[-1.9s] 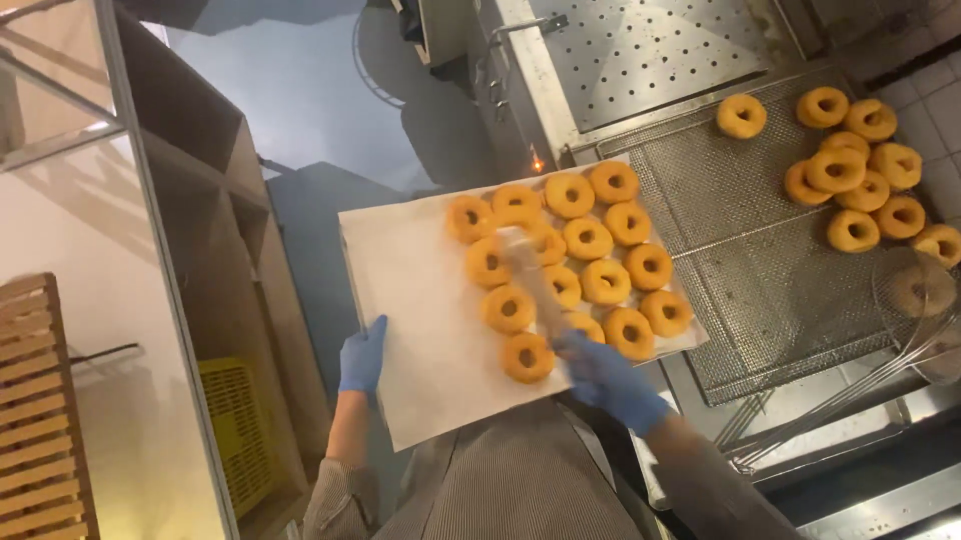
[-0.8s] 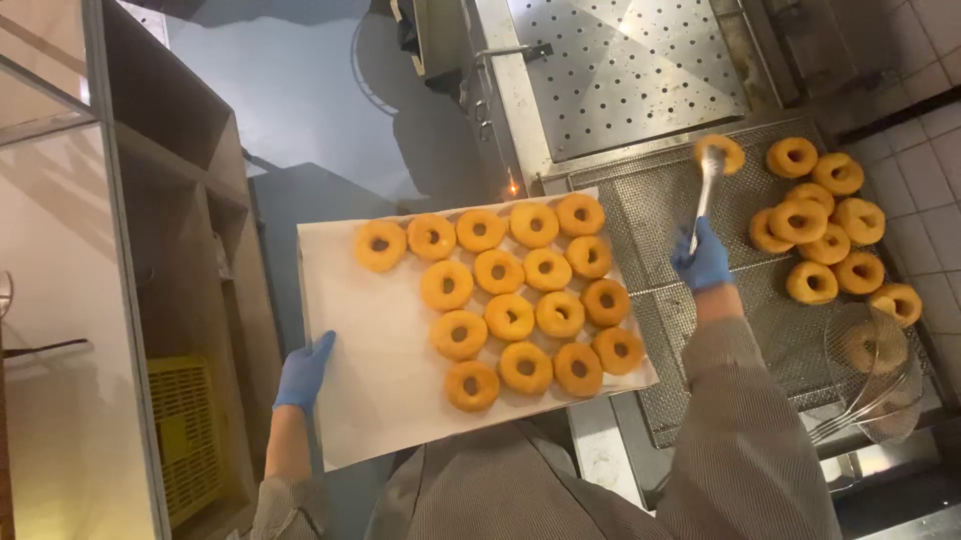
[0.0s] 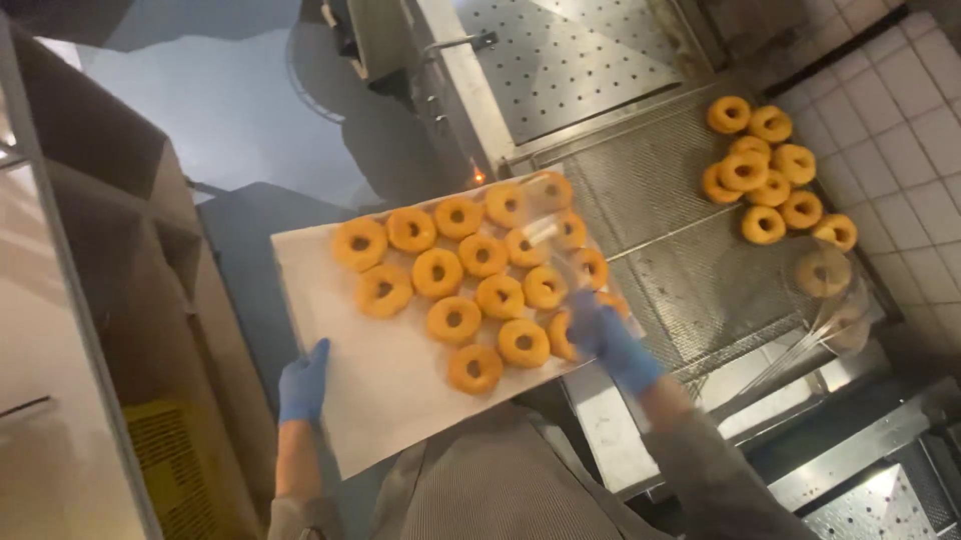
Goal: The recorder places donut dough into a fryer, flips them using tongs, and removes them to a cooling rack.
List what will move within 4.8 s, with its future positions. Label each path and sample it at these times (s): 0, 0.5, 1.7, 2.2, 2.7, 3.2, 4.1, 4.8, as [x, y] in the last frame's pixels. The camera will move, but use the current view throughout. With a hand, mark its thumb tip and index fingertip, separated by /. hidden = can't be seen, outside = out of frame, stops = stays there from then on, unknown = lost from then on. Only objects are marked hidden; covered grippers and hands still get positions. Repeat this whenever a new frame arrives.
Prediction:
paper-lined tray: [447, 315] [445, 325] [434, 291] [439, 308] [454, 299] [432, 310] [464, 299] [439, 310]
metal tongs: [556, 262] [755, 241] [603, 256] [723, 209] [521, 393] [652, 312] [503, 279] [549, 222]
fried ring donut: [742, 171] [773, 201] [397, 328] stops
fried ring donut: [719, 185] [719, 185] [719, 185] [727, 162] [460, 356] [431, 372] stops
fried ring donut: [763, 225] [763, 225] [763, 225] [763, 225] [763, 225] [763, 225] [459, 220] [300, 273]
left hand: [327, 345]/[321, 369] [315, 347]/[310, 357] [315, 327]/[313, 346] [314, 341]/[310, 358] [329, 329]/[319, 353] [317, 341]/[307, 365] [333, 338]/[329, 364] [337, 353]/[324, 367]
right hand: [596, 304]/[580, 307] [752, 256]/[724, 266] [630, 290]/[615, 308] [724, 225]/[702, 238] [576, 409]/[569, 428] [668, 342]/[656, 358] [549, 334]/[530, 340] [557, 258]/[550, 254]

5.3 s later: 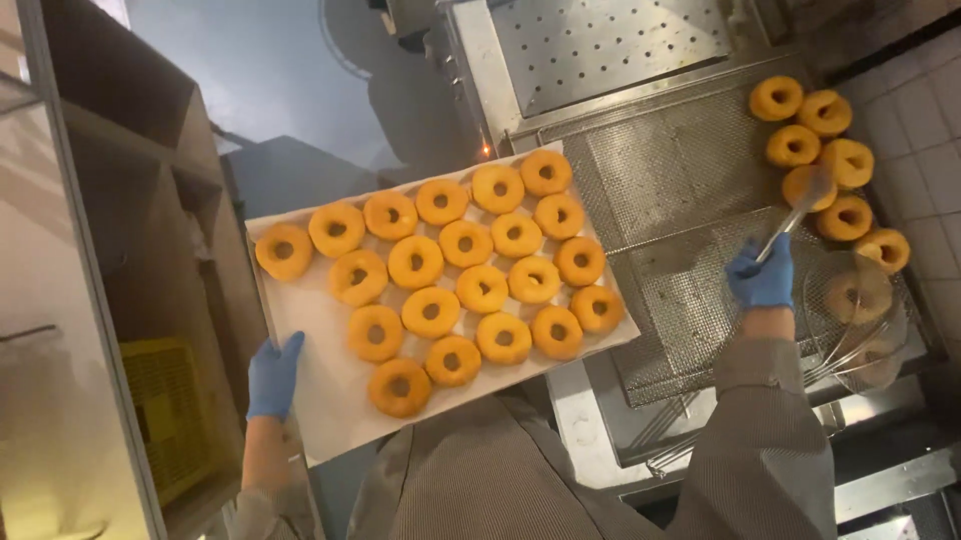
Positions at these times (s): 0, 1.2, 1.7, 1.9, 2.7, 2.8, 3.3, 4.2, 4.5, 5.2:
paper-lined tray: [432, 297] [407, 263] [427, 281] [436, 287] [415, 262] [402, 257] [441, 277] [437, 267] [398, 246] [378, 219]
metal tongs: [788, 222] [504, 234] [796, 251] [775, 244] [388, 370] [442, 340] [728, 354] [672, 337] [583, 283] [433, 347]
fried ring donut: [808, 187] [301, 282] stops
fried ring donut: [845, 218] [845, 218] [825, 214] [801, 196] [326, 334] [315, 317] stops
fried ring donut: [857, 294] [857, 294] [857, 294] [857, 294] [857, 294] [857, 294] [857, 294] [696, 278] [534, 217] [290, 334]
left hand: [299, 337]/[296, 341] [288, 331]/[280, 322] [283, 333]/[292, 316] [284, 334]/[299, 326] [263, 329]/[277, 336] [254, 325]/[267, 329] [287, 308]/[302, 307] [288, 301]/[302, 299] [251, 308]/[264, 301] [227, 277]/[232, 266]
right hand: [782, 229]/[753, 240] [554, 273]/[540, 280] [793, 247]/[769, 261] [768, 256]/[747, 260] [442, 391]/[447, 398] [504, 377]/[499, 374] [719, 363]/[698, 359] [665, 357]/[647, 355] [610, 329]/[595, 338] [468, 372]/[467, 367]

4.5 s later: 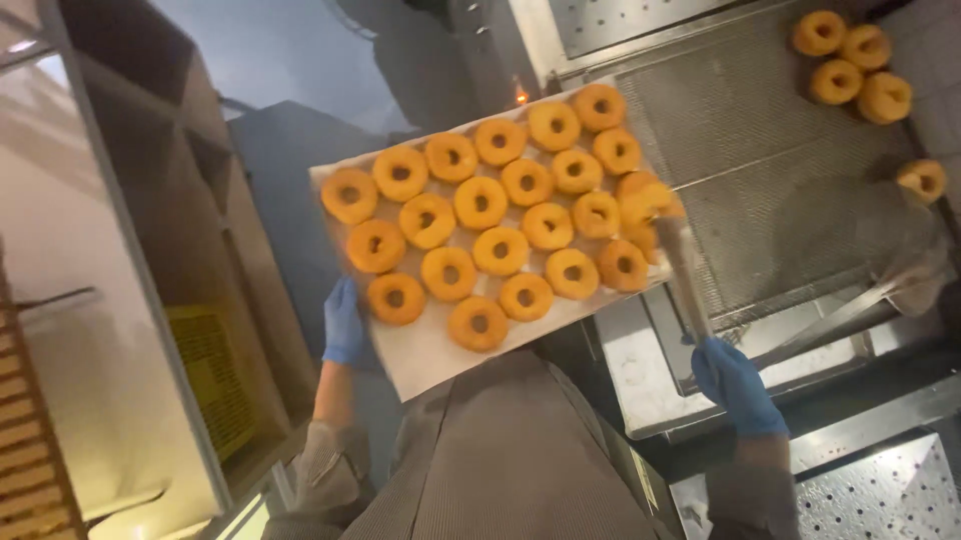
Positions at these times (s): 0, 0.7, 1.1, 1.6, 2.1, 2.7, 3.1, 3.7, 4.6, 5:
paper-lined tray: [488, 233] [468, 204] [461, 181] [480, 134] [453, 104] outside outside outside outside outside
metal tongs: [685, 285] [527, 337] [678, 294] [682, 220] stops
fried ring donut: [652, 210] [385, 310] stops
left hand: [348, 282]/[359, 277] [327, 251]/[331, 241] [327, 222]/[333, 215] [350, 189]/[360, 170] [307, 162]/[313, 127] [91, 6]/outside outside outside outside outside
right hand: [712, 337]/[693, 345] [564, 366]/[559, 361] [643, 310]/[680, 322] [640, 241]/[650, 238] [557, 210]/[560, 204] outside outside outside outside outside

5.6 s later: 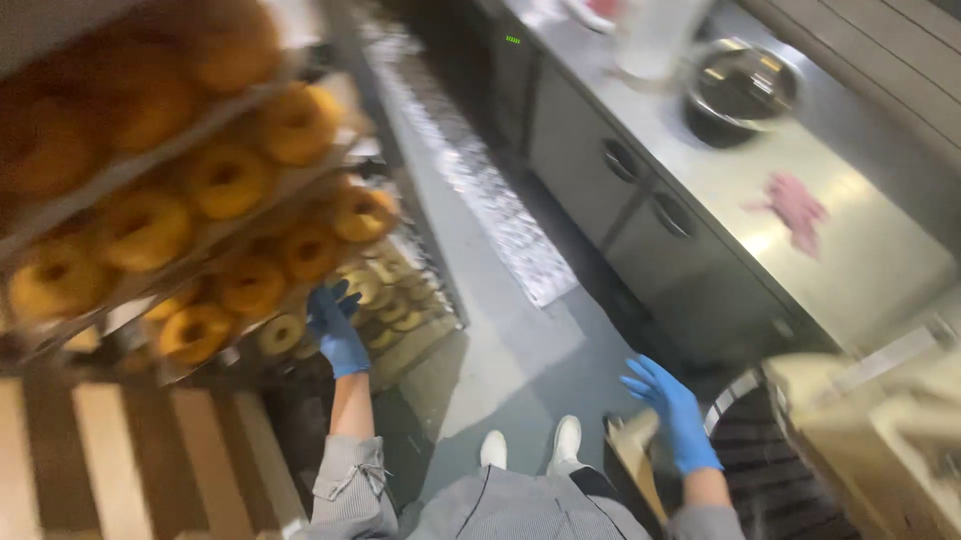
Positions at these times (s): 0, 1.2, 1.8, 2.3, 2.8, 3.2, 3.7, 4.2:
left hand: [332, 293]/[336, 280] outside outside outside outside outside outside outside
right hand: [656, 374]/[639, 357] outside outside outside outside outside unknown

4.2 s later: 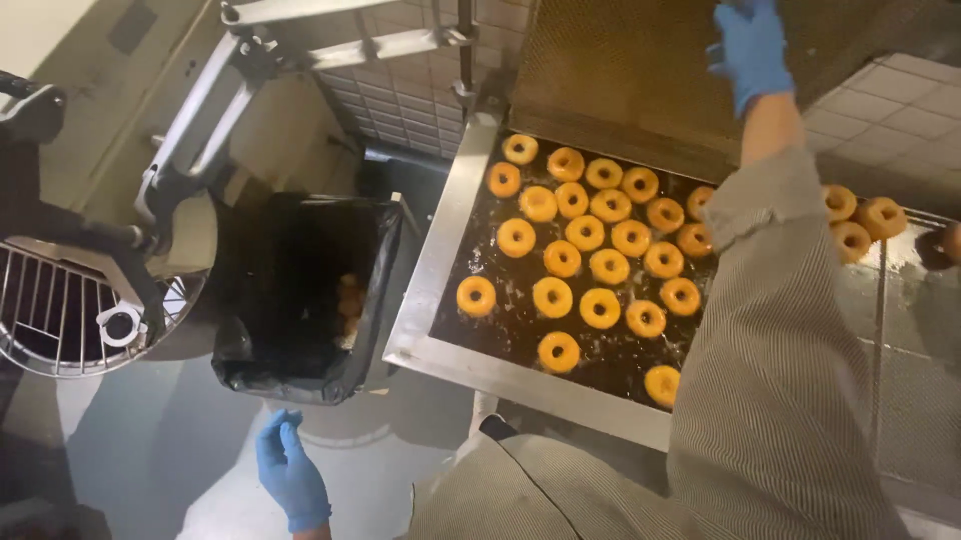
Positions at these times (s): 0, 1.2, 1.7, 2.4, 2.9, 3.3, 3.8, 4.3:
metal tongs: hidden outside [898, 388] [607, 181] [613, 170] [529, 136] [509, 159] [740, 331]
perforated metal fryer lid: [661, 67] [625, 28] stops
fried ring donut: [604, 174] [604, 174] [604, 174] [604, 174] [573, 158] [574, 165] [574, 174] [574, 174]
fried ring donut: [520, 148] [520, 148] [520, 148] [520, 148] [520, 148] [520, 148] [473, 132] [468, 149]
left hand: [286, 427]/[289, 414] [664, 424]/[644, 395] [616, 473]/[601, 447] [333, 420]/[324, 403] [314, 357]/[309, 339] [321, 348]/[314, 331] [299, 392]/[292, 376] [470, 355]/[471, 333]
right hand: outside outside [924, 434]/[950, 430] [613, 197]/[623, 193] [613, 176]/[631, 182] [542, 140]/[546, 138] [512, 172]/[530, 174] [747, 352]/[770, 354]

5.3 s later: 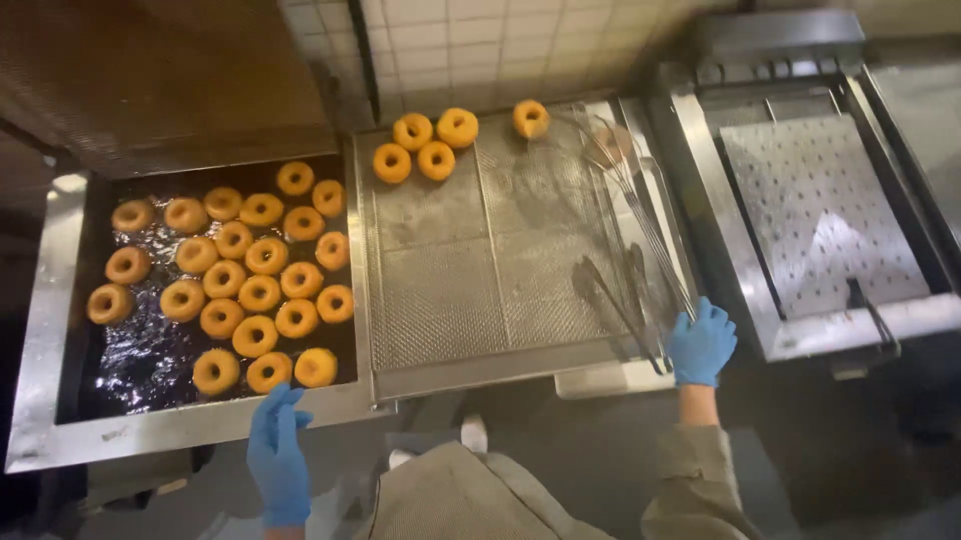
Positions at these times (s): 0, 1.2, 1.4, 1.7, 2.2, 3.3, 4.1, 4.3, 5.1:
wire skimmer: [628, 195] [369, 192] [374, 214] [377, 261] [314, 329] [431, 236] [302, 263] [314, 240] [406, 221]
bunch of fried donuts: hidden [92, 365] [92, 365] [92, 365] [25, 360] [207, 214] [194, 142] stops
bunch of fried donuts: hidden hidden hidden hidden [260, 196] [260, 196] [260, 196] [254, 184] [354, 167]
left hand: [285, 407]/[284, 387] outside outside outside outside outside outside outside outside
right hand: [677, 311]/[703, 296] [368, 332]/[387, 337] [367, 338]/[383, 339] [377, 371]/[384, 372] [274, 379]/[280, 395] [343, 367]/[335, 384] [269, 316]/[267, 325] [273, 293]/[278, 300] [305, 328]/[302, 339]

